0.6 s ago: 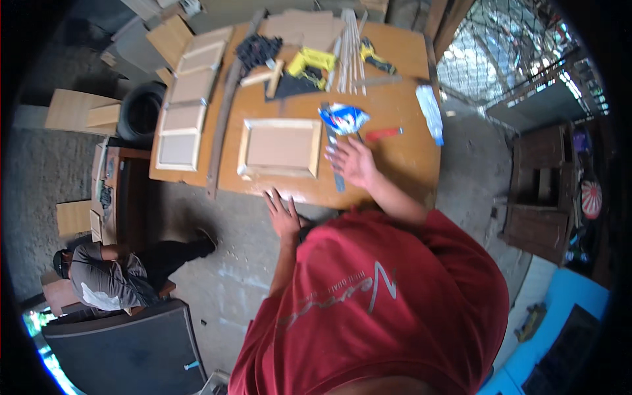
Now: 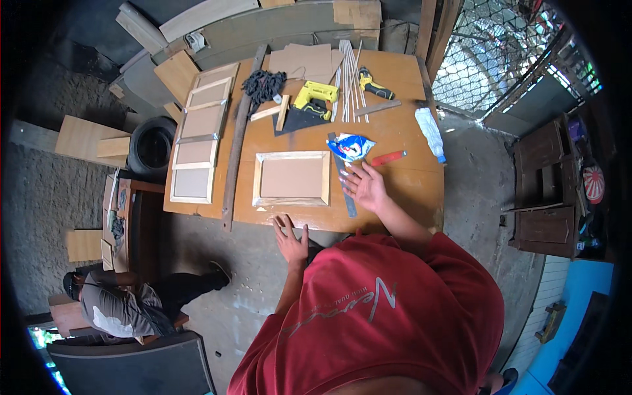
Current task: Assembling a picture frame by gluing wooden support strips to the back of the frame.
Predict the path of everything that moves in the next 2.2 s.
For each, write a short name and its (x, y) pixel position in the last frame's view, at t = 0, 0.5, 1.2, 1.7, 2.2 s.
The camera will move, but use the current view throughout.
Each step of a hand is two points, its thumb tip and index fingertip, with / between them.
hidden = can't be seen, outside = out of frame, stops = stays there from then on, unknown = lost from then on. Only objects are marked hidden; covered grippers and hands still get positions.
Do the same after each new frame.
left hand: (306, 227)/(283, 215) (289, 235)/(268, 218) (258, 221)/(249, 210) (273, 188)/(270, 178) (265, 188)/(262, 179)
right hand: (364, 162)/(348, 165) (355, 165)/(344, 164) (366, 201)/(366, 193) (328, 185)/(341, 160) (337, 189)/(347, 162)

